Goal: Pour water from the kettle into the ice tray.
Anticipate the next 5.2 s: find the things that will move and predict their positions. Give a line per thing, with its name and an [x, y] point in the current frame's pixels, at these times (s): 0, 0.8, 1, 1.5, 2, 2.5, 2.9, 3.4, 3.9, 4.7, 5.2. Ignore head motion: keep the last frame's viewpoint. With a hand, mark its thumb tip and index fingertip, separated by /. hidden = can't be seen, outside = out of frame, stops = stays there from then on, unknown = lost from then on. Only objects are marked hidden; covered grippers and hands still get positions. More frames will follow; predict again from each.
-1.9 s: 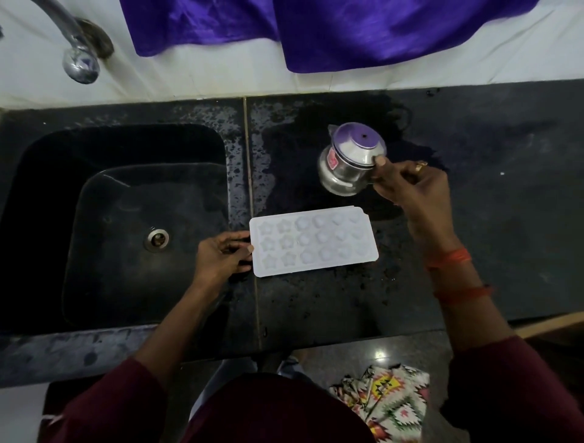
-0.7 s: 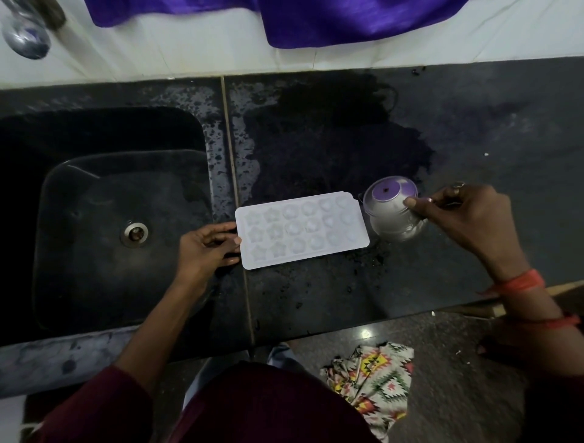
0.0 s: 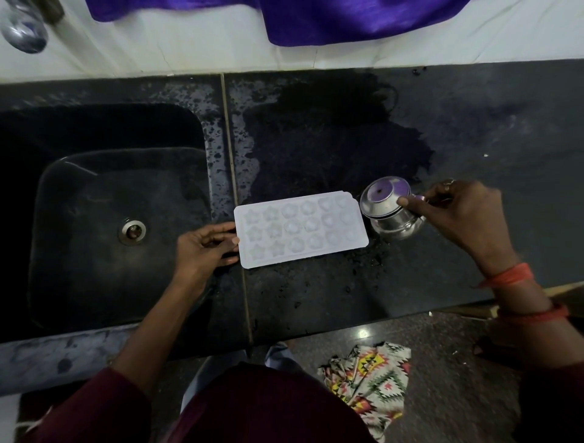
small steel kettle with lid: [391, 207] [387, 207] [388, 206] [391, 204] [389, 207] [395, 217] [389, 218] [390, 221] [389, 221] [392, 222] [398, 234]
right hand: [402, 198]/[422, 205] [394, 197]/[415, 205] [395, 195]/[416, 203] [398, 194]/[418, 197] [400, 197]/[416, 204] [409, 210]/[425, 216] [397, 213]/[416, 214] [396, 218]/[415, 215] [396, 217]/[414, 214] [405, 218]/[420, 221] [409, 234]/[424, 235]

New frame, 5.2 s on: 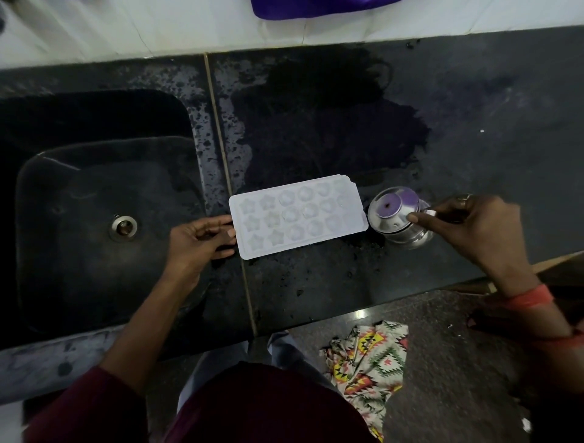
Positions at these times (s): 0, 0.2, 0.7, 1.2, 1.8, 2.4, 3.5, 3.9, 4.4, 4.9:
small steel kettle with lid: [400, 216] [398, 218] [399, 220] [403, 217] [402, 218] [391, 221] [382, 221] [382, 220] [381, 219] [375, 203]
right hand: [412, 215]/[426, 216] [407, 218]/[425, 216] [409, 221]/[428, 218] [412, 220]/[430, 215] [411, 220]/[429, 216] [403, 222]/[419, 219] [388, 225]/[408, 220] [389, 223]/[409, 220] [393, 220]/[410, 217] [382, 204]/[404, 204]

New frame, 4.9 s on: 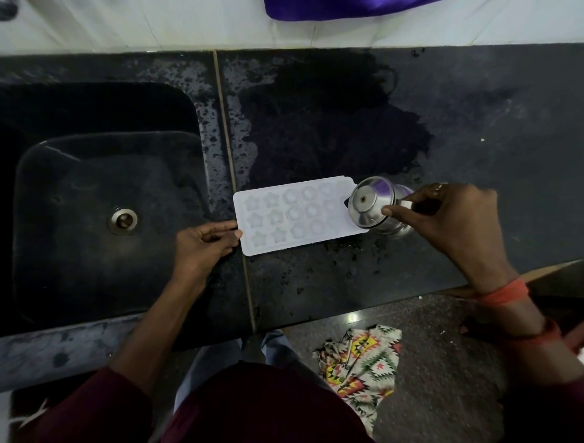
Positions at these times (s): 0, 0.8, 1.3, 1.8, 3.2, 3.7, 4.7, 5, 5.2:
small steel kettle with lid: [380, 205] [375, 202] [375, 202] [374, 200] [372, 184] [376, 180] [353, 184] stops
right hand: [386, 205]/[407, 206] [379, 204]/[397, 203] [378, 204]/[398, 201] [378, 202]/[397, 199] [376, 185]/[396, 178] [380, 181]/[399, 176] [357, 191]/[376, 183] stops

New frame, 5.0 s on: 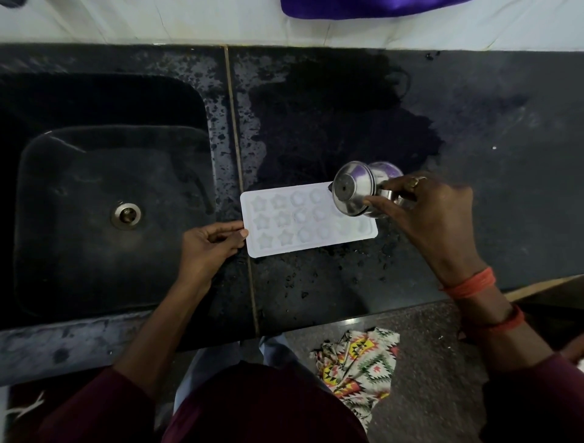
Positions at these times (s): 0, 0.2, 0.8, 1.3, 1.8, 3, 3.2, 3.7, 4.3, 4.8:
small steel kettle with lid: [365, 189] [366, 187] [367, 186] [367, 185] [367, 184] [365, 205] [366, 205] [367, 205] [367, 205] [371, 218]
right hand: [370, 198]/[388, 188] [369, 196]/[388, 185] [370, 196]/[389, 183] [369, 196]/[388, 183] [369, 196]/[389, 182] [368, 219]/[383, 207] [369, 220]/[383, 211] [369, 220]/[384, 208] [368, 221]/[383, 206] [376, 235]/[391, 220]

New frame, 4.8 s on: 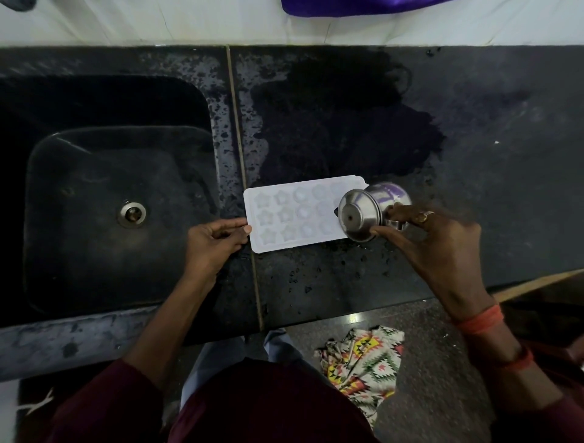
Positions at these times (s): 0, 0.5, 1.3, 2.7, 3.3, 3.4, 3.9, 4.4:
small steel kettle with lid: [373, 211] [371, 218] [374, 218] [349, 222] [351, 219] [351, 218] [354, 220] [351, 212]
right hand: [378, 228]/[393, 213] [374, 238]/[388, 223] [375, 239]/[391, 225] [350, 244]/[367, 231] [350, 246]/[366, 231] [351, 245]/[367, 231] [353, 247]/[368, 233] [357, 230]/[373, 218]

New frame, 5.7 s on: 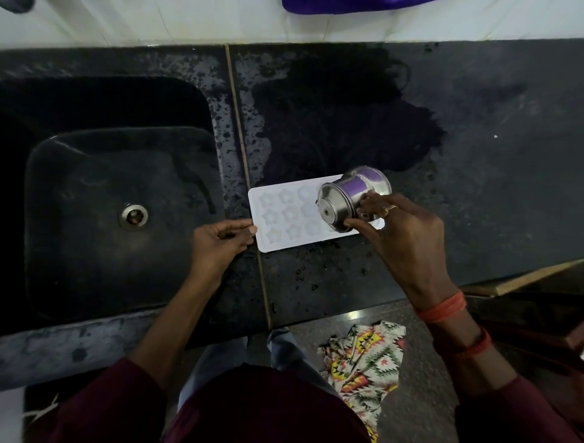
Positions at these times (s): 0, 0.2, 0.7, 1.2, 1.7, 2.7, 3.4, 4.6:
small steel kettle with lid: [353, 197] [354, 198] [353, 191] [348, 183] [348, 179] [346, 176] [331, 175] [327, 170]
right hand: [353, 219]/[367, 207] [354, 220]/[368, 208] [356, 209]/[371, 200] [347, 205]/[362, 191] [348, 200]/[364, 189] [348, 199]/[360, 189] [335, 199]/[350, 187] [332, 198]/[342, 187]

